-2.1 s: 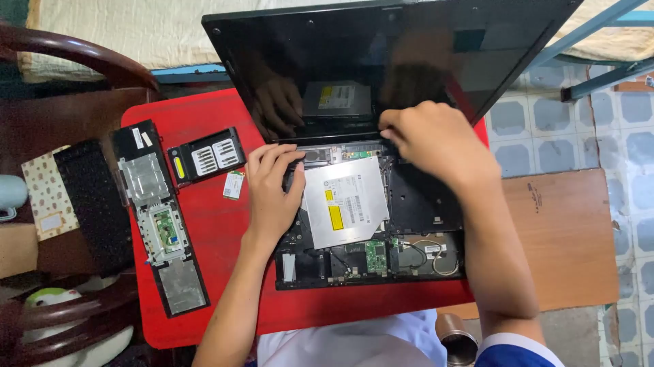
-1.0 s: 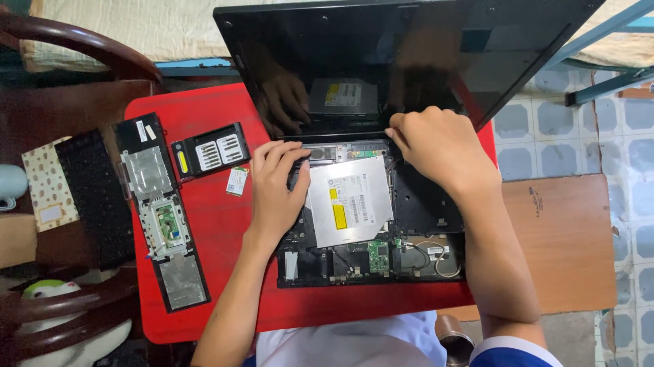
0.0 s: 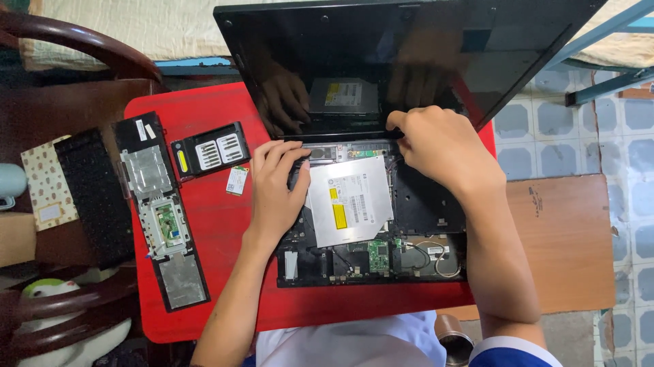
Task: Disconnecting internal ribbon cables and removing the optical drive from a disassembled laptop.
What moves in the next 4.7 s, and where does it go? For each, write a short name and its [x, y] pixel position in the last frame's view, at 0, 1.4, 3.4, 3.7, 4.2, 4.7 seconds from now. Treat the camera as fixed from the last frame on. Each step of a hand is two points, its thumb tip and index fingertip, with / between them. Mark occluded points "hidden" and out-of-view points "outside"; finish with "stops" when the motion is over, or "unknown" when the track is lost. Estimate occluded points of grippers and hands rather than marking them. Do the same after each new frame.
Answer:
small dark screwdriver: [398, 135] hidden hidden hidden hidden [420, 127]
right hand: [410, 146]/[398, 123] [400, 141]/[394, 135] outside outside/[351, 359] outside/[339, 361] [421, 138]/[415, 117]

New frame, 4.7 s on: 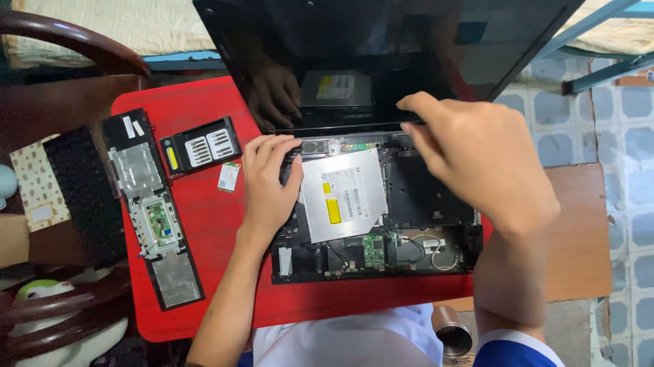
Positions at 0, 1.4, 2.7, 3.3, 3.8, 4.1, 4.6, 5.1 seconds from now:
small dark screwdriver: [411, 118] [345, 134] [336, 137] [337, 138] [337, 137] [337, 138] [336, 139] hidden
right hand: [412, 130]/[406, 108] [349, 140]/[340, 127] [340, 143]/[332, 128] [345, 143]/[335, 129] [340, 143]/[335, 133] [345, 142]/[335, 132] [347, 145]/[334, 128] [344, 139]/[332, 124]

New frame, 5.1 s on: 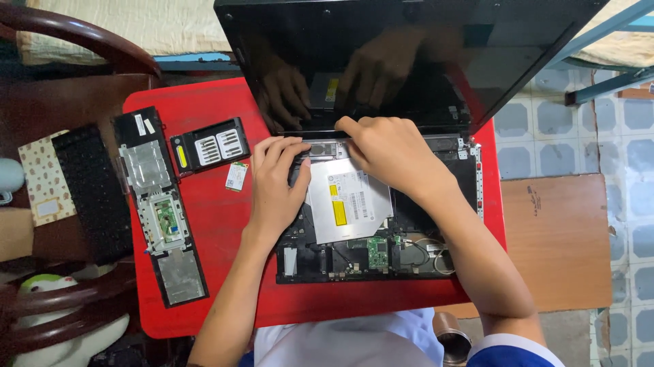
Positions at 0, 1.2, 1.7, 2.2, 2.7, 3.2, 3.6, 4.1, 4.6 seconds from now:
right hand: [353, 142]/[342, 128] [356, 151]/[342, 128] [354, 146]/[344, 136] [349, 149]/[343, 135] [353, 146]/[344, 133] [347, 142]/[347, 139] [354, 144]/[345, 133] [356, 151]/[341, 130] [357, 156]/[342, 134]

